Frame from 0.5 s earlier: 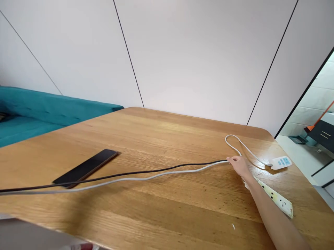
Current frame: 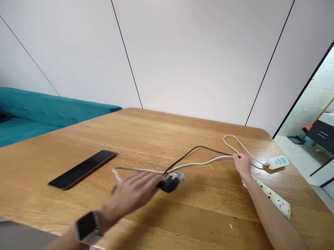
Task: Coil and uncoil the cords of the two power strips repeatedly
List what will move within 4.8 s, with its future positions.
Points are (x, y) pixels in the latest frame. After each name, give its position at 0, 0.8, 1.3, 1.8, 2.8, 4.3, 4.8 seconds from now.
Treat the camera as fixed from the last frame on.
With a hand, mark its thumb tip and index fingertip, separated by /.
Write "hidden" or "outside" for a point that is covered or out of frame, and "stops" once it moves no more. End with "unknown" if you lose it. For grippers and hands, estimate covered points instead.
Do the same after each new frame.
black and white power cords with plugs: (175, 167) (187, 153) (184, 157) (183, 165) (189, 170) (198, 167) (196, 170)
long cream power strip: (269, 195) (252, 189) (246, 181) (246, 181) (245, 184) (244, 178) (244, 178)
left hand: (159, 184)/(160, 181) (214, 175)/(216, 161) (211, 163)/(214, 158) (207, 160)/(211, 162) (183, 160)/(178, 153) (169, 144)/(166, 153) (180, 174)/(185, 181)
right hand: (234, 154)/(237, 162) (215, 165)/(212, 172) (211, 165)/(208, 177) (220, 159)/(215, 159) (206, 174)/(206, 173) (236, 151)/(236, 153) (205, 178)/(204, 183)

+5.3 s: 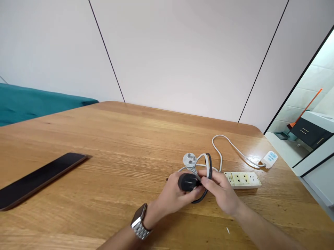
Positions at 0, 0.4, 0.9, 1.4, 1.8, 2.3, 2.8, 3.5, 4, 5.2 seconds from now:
black and white power cords with plugs: (199, 175) (201, 176) (199, 168) (200, 169) (202, 167) (201, 167) (190, 163) (180, 157) (163, 149) (160, 148)
long cream power strip: (242, 180) (242, 180) (242, 180) (242, 180) (242, 180) (242, 180) (220, 171) (208, 161) (191, 149) (187, 148)
left hand: (202, 187)/(198, 189) (195, 172)/(196, 179) (180, 158)/(183, 160) unknown
right hand: (203, 176)/(193, 176) (205, 180)/(201, 186) (225, 171)/(222, 160) (221, 175)/(220, 164) (219, 175)/(220, 165) (248, 171)/(253, 172) (234, 179)/(236, 167) (222, 185)/(223, 167) (223, 185)/(220, 177) (222, 187)/(220, 180)

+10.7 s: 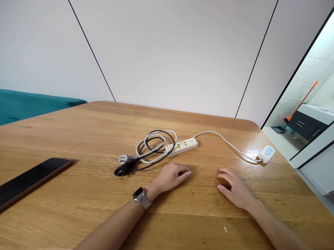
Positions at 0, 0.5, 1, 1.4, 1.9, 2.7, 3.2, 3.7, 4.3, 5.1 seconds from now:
black and white power cords with plugs: (152, 148) (152, 148) (152, 148) (152, 148) (152, 148) (152, 148) (152, 148) (152, 148) (153, 147) (181, 160)
long cream power strip: (182, 147) (182, 147) (182, 147) (182, 147) (182, 147) (182, 147) (182, 147) (182, 147) (182, 147) (208, 164)
left hand: (191, 172)/(185, 178) (191, 172)/(185, 178) (191, 172)/(186, 178) (191, 172)/(185, 178) (191, 172)/(186, 178) (191, 172)/(186, 178) (191, 172)/(186, 178) (179, 163)/(178, 167) (138, 164)/(136, 156) (160, 177)/(170, 170)
right hand: (220, 185)/(217, 179) (220, 186)/(217, 179) (220, 186)/(217, 179) (220, 185)/(217, 179) (220, 185)/(217, 179) (220, 186)/(217, 179) (219, 185)/(216, 179) (216, 193)/(215, 171) (213, 181)/(214, 167) (194, 172)/(201, 158)

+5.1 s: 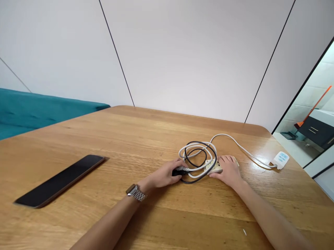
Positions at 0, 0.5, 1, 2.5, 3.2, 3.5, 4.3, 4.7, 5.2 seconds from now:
black and white power cords with plugs: (197, 160) (205, 166) (206, 167) (196, 166) (196, 165) (198, 164) (191, 172) (189, 167) (181, 166)
long cream power strip: (222, 165) (232, 179) (233, 178) stops
left hand: (178, 176)/(187, 170) (184, 186)/(188, 167) (177, 192)/(190, 166) (202, 171)/(202, 165) (212, 174)/(214, 167) (203, 161)/(205, 162) (207, 163)/(215, 166) (207, 143)/(205, 147) (168, 111)/(165, 110)
right hand: (208, 173)/(215, 160) (215, 176)/(225, 175) (221, 171)/(225, 172) (212, 188)/(206, 187) (213, 179)/(215, 163) (213, 177)/(214, 163) (212, 180)/(212, 166) (211, 177)/(217, 160) (202, 193)/(199, 177)

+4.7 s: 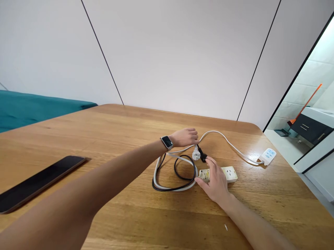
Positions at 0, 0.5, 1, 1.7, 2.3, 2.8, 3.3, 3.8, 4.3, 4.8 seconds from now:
black and white power cords with plugs: (176, 167) (167, 166) (175, 171) (183, 177) stops
long cream power strip: (218, 175) (218, 175) (237, 163) (239, 163) stops
left hand: (195, 142)/(193, 146) (153, 111)/(151, 110) unknown
right hand: (197, 177)/(205, 160) (187, 193)/(185, 177) (214, 158)/(215, 155) (218, 164)/(215, 154) (226, 159)/(225, 152) (225, 160)/(223, 153) (224, 159)/(222, 155) (224, 159)/(221, 155) (215, 158)/(216, 157) (215, 158)/(216, 155)

